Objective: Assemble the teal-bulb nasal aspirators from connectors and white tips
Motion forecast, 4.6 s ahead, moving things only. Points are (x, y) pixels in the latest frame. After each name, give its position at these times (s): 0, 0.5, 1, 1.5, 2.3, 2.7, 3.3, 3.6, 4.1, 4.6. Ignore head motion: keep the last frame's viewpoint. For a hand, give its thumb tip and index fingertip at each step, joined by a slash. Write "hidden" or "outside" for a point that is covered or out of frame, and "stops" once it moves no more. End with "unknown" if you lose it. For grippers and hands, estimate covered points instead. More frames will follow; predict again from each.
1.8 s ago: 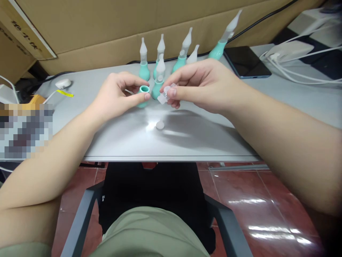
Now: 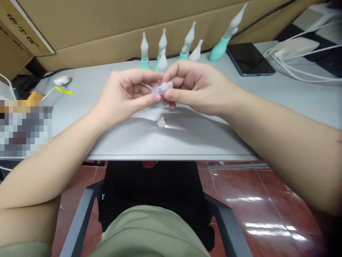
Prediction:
clear plastic connector: (162, 89) (157, 89) (154, 93) (154, 94) (154, 95) (153, 93) (150, 88) (150, 90) (138, 99) (137, 100)
left hand: (164, 100)/(162, 86) (166, 97)/(157, 87) (163, 100)/(159, 93) (167, 101)/(159, 95) (160, 99)/(158, 95) (158, 98)/(155, 93) (160, 98)/(157, 89) (157, 97)/(156, 92) (143, 107)/(139, 100) (133, 106)/(137, 104)
right hand: (152, 102)/(164, 89) (149, 101)/(161, 89) (150, 96)/(163, 94) (149, 95)/(166, 98) (151, 92)/(165, 96) (157, 90)/(163, 96) (146, 84)/(164, 89) (148, 85)/(163, 89) (151, 107)/(157, 108) (143, 114)/(150, 117)

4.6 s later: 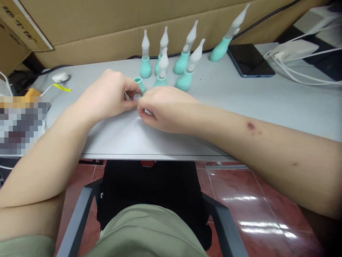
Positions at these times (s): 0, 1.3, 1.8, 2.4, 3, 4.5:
clear plastic connector: (137, 99) hidden hidden hidden hidden (138, 107)
left hand: (133, 105)/(137, 104) (152, 109)/(162, 92) (160, 101)/(163, 94) (157, 99)/(159, 94) (155, 104)/(152, 100) (154, 95)/(148, 98)
right hand: (143, 114)/(150, 117) (150, 93)/(161, 81) (146, 92)/(157, 89) (159, 91)/(157, 88) (154, 96)/(162, 95) (141, 89)/(157, 87)

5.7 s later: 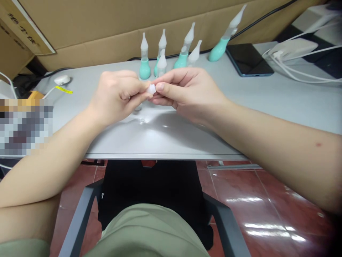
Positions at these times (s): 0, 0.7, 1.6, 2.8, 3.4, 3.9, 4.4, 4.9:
white nozzle tip: (152, 89) (151, 91) (131, 125) (135, 127) stops
teal bulb: (156, 85) (156, 85) (156, 85) (156, 85) (158, 89) (152, 91) (146, 92) (146, 94)
clear plastic connector: (159, 74) (159, 74) (159, 74) (159, 74) (162, 74) (166, 67) (161, 79) (162, 81)
white nozzle tip: (162, 62) (162, 62) (162, 62) (162, 62) (164, 61) (177, 49) (177, 65) (179, 65)
left hand: (148, 92)/(143, 99) (149, 94)/(139, 102) (123, 123)/(129, 128) (121, 118)/(130, 116) (146, 92)/(144, 83) (158, 99)/(152, 84) (169, 95)/(157, 97) (167, 94)/(152, 98)
right hand: (141, 86)/(151, 87) (146, 87)/(150, 89) (143, 118)/(138, 123) (164, 74)/(167, 54) (155, 82)/(162, 78) (145, 73)/(162, 77) (141, 72)/(160, 82) (146, 59)/(160, 80)

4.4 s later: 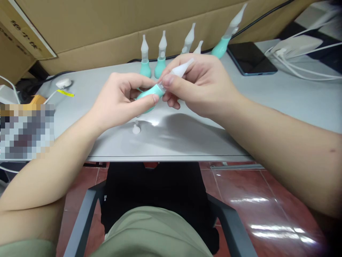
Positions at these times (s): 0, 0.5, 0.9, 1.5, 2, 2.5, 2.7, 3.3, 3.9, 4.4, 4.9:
teal bulb: (150, 97) (149, 98) (149, 100) (154, 101) (166, 90) (170, 88) (163, 96) stops
clear plastic connector: (165, 83) (165, 85) (166, 86) (182, 70) (199, 52) (190, 68) (181, 77) (170, 76) (166, 83) (162, 77) (156, 82)
white nozzle tip: (181, 69) (182, 69) (182, 71) (206, 47) (242, 20) (226, 39) (210, 52) (196, 64) (192, 72) (185, 68) (181, 81)
left hand: (172, 99)/(160, 100) (171, 98)/(155, 101) (166, 106)/(151, 104) (166, 109)/(163, 94) (169, 97)/(160, 86) (165, 95)/(160, 86) (161, 94)/(159, 87) (183, 85)/(179, 87) (177, 99)/(162, 94) (173, 91)/(164, 88) (166, 89)/(158, 93)
right hand: (144, 77)/(163, 85) (150, 65)/(163, 83) (150, 72)/(163, 86) (166, 45)/(179, 70) (195, 30)/(201, 42) (175, 36)/(190, 64) (166, 54)/(180, 74) (167, 75)/(185, 68) (177, 65)/(183, 77) (162, 61)/(183, 62) (164, 83)/(181, 72)

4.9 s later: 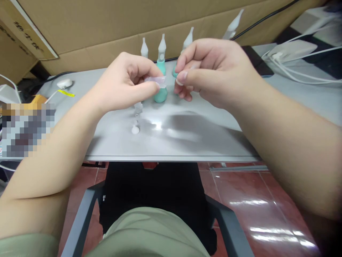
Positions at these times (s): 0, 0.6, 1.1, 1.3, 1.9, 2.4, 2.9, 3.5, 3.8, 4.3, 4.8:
clear plastic connector: (156, 82) (162, 88) (166, 81) (166, 81) (165, 87) (166, 88) (165, 89) (165, 88) (165, 89) (158, 88) (158, 92)
white nozzle tip: (180, 81) (166, 123) stops
left hand: (166, 89)/(158, 92) (165, 107)/(165, 93) (173, 102)/(169, 88) (180, 102)/(169, 80) (175, 102)/(167, 93) (177, 103)/(168, 95) (172, 104)/(165, 98) (175, 106)/(167, 97) (178, 106)/(167, 98) (165, 102)/(158, 96) (160, 103)/(159, 92)
right hand: (164, 83)/(180, 72) (165, 132)/(166, 122) (154, 92)/(174, 92) (154, 86)/(179, 85) (157, 91)/(174, 93) (164, 88)/(175, 92) (163, 89)/(175, 94) (161, 89)/(174, 94) (160, 93)/(176, 92) (165, 100)/(175, 97) (166, 113)/(170, 117)

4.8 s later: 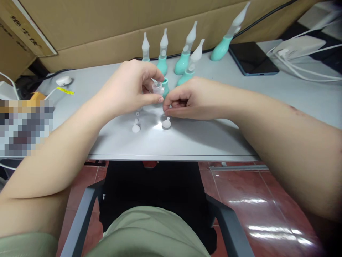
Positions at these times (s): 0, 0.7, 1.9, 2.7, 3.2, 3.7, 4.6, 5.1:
clear plastic connector: (158, 89) (162, 105) (165, 106) stops
white nozzle tip: (166, 124) (166, 124) (166, 120) (167, 82) (168, 83) (169, 88) (171, 88) (172, 81)
left hand: (160, 101)/(159, 89) (159, 111)/(159, 100) (160, 101)/(165, 97) (173, 96)/(176, 91) (188, 91)/(168, 94) (228, 107)/(197, 101) (196, 96)/(169, 105) (201, 91)/(169, 100)
right hand: (167, 111)/(170, 115) (164, 101)/(168, 103) (168, 117)/(168, 121) (169, 81)/(169, 72) (171, 86)/(176, 92) (162, 99)/(176, 94) (167, 106)/(176, 88) (171, 91)/(169, 85)

